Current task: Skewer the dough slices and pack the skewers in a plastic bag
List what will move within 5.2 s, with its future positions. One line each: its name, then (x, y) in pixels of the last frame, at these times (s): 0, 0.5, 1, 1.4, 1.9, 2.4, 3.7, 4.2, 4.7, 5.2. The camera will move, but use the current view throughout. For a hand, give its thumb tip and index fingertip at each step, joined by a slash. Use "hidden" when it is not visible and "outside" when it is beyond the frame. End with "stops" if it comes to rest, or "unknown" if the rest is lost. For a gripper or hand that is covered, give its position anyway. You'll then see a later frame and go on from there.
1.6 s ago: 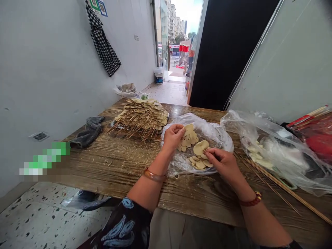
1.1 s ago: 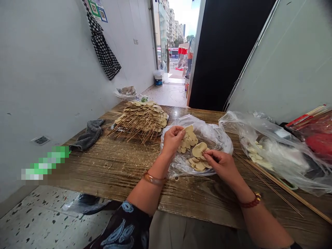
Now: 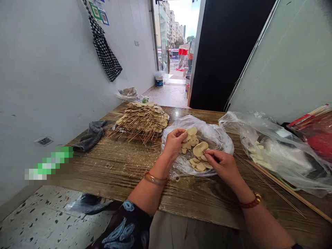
bamboo skewer with dough slices: (202, 151) (201, 151) (201, 151) (201, 151) (204, 149) (201, 149) (207, 149) (221, 137) stops
pale dough slice: (191, 131) (191, 133) (191, 135) (192, 135) (199, 139) (195, 135) (203, 139) (222, 128) stops
left hand: (190, 133)/(187, 133) (188, 133)/(186, 133) (190, 134)/(188, 134) (190, 136)/(188, 134) (198, 140)/(196, 138) (197, 138)/(196, 135) (206, 140)/(204, 139) (207, 160)/(211, 156) (204, 148)/(206, 145) (202, 157)/(206, 159)
right hand: (206, 155)/(203, 157) (205, 157)/(202, 157) (205, 156)/(202, 157) (206, 156)/(203, 157) (207, 153)/(204, 155) (204, 155)/(202, 155) (208, 152)/(206, 156) (224, 142)/(221, 145) stops

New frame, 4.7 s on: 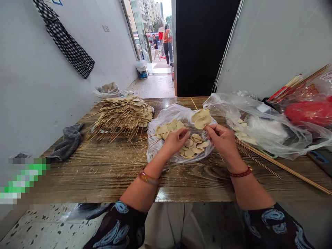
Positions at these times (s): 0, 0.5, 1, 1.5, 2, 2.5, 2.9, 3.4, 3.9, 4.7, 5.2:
left hand: (189, 136)/(192, 133) (189, 145)/(192, 146) (186, 131)/(183, 130) (188, 143)/(193, 141) (193, 153)/(193, 152) (193, 145)/(195, 141) (196, 146)/(197, 136) (198, 143)/(196, 138) unknown

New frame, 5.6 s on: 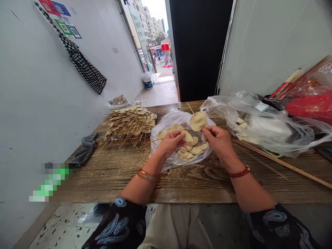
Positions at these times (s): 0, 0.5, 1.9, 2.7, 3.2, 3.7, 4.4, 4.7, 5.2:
bamboo skewer with dough slices: (200, 124) (201, 125) (196, 167) stops
pale dough slice: (198, 116) (199, 117) (194, 158) stops
pale dough slice: (186, 136) (176, 135) (180, 139) (177, 138) (178, 137) (179, 137) (179, 138) stops
left hand: (188, 135)/(187, 136) (180, 135)/(178, 136) (181, 141)/(181, 137) (179, 140)/(178, 137) (178, 137)/(179, 136) (179, 138)/(179, 138) stops
right hand: (202, 130)/(201, 133) (202, 130)/(202, 133) (200, 175)/(201, 178) stops

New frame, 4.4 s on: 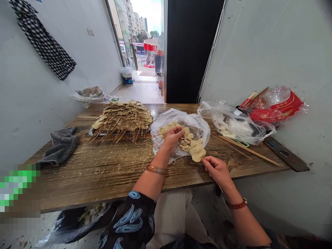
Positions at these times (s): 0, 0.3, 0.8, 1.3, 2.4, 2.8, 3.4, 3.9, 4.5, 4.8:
bamboo skewer with dough slices: (199, 155) (198, 155) (199, 154) (199, 154) (201, 152) (199, 151) (199, 151) (200, 150) (202, 151) (212, 147)
pale dough slice: (197, 148) (196, 148) (197, 147) (197, 147) (199, 145) (197, 144) (197, 144) (199, 143) (201, 144) (211, 141)
pale dough slice: (186, 131) (186, 132) (188, 132) (189, 133) (194, 136) (191, 135) (193, 138) (194, 138) (197, 139) (209, 134)
left hand: (187, 132)/(184, 130) (187, 131)/(184, 131) (188, 132)/(186, 131) (187, 135)/(187, 130) (196, 134)/(197, 137) (194, 134)/(193, 138) (198, 139)/(193, 143) (201, 141)/(197, 143) (200, 140)/(198, 141) (187, 134)/(187, 135)
right hand: (203, 160)/(201, 165) (203, 160)/(201, 164) (203, 159)/(202, 164) (203, 159)/(202, 164) (205, 158)/(203, 162) (204, 160)/(201, 162) (204, 159)/(202, 161) (205, 158)/(202, 161) (206, 158)/(203, 160) (214, 156)/(210, 155)

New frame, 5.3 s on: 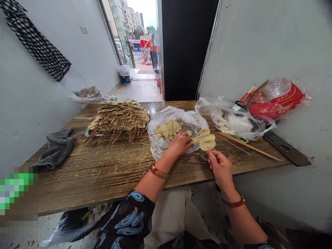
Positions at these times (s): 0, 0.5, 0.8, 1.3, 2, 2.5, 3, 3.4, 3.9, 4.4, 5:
bamboo skewer with dough slices: (207, 145) (201, 149) (197, 151) (197, 152) (196, 152) (196, 151) (196, 152) (197, 152) (197, 151) (199, 149) (196, 147)
pale dough slice: (207, 138) (199, 142) (195, 145) (195, 146) (194, 146) (194, 144) (194, 146) (195, 146) (195, 145) (196, 143) (194, 141)
pale dough slice: (204, 132) (195, 137) (191, 140) (191, 141) (191, 141) (191, 140) (190, 141) (190, 141) (191, 140) (193, 138) hidden
pale dough slice: hidden (185, 129) (182, 127) (179, 128) (181, 127) (183, 127) (181, 128) (183, 129) (184, 129) (191, 133) (189, 132)
left hand: (191, 144)/(193, 144) (182, 128)/(182, 128) (180, 125)/(180, 126) (181, 127)/(178, 128) (182, 128)/(180, 128) (185, 130)/(183, 130) (181, 127)/(178, 128) (184, 129)/(180, 129) (183, 130)/(181, 129) (190, 132)/(188, 131) (190, 131)/(190, 132)
right hand: (210, 154)/(207, 153) (205, 157)/(202, 157) (202, 158)/(199, 160) (202, 159)/(199, 162) (201, 158)/(199, 162) (201, 158)/(199, 162) (202, 159)/(199, 163) (202, 158)/(199, 162) (202, 157)/(199, 162) (204, 156)/(201, 159) (201, 157)/(199, 158)

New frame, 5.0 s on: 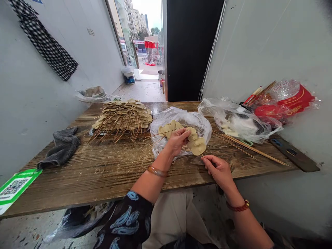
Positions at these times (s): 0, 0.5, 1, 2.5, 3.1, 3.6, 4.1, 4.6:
bamboo skewer with dough slices: (199, 149) (199, 149) (201, 148) (206, 149) (216, 147) (213, 147) (204, 152) (199, 154)
pale dough slice: (197, 142) (198, 143) (200, 142) (205, 142) (215, 141) (213, 141) (202, 146) (197, 148)
pale dough slice: hidden hidden hidden (202, 138) (215, 135) (212, 135) (198, 140) (193, 144)
pale dough slice: (191, 133) (192, 134) (196, 135) (200, 132) (214, 129) (210, 130) (195, 135) (190, 139)
left hand: (193, 132)/(193, 133) (197, 135)/(194, 135) (198, 135)/(197, 136) (209, 150)/(205, 136) (186, 134)/(187, 132) (188, 140)/(190, 142) (183, 127)/(181, 129) (182, 126)/(179, 126)
right hand: (204, 159)/(201, 160) (205, 158)/(202, 159) (207, 158)/(203, 157) (208, 157)/(205, 158) (217, 156)/(213, 155) (215, 156)/(211, 156) (208, 159)/(205, 160) (204, 161)/(202, 164)

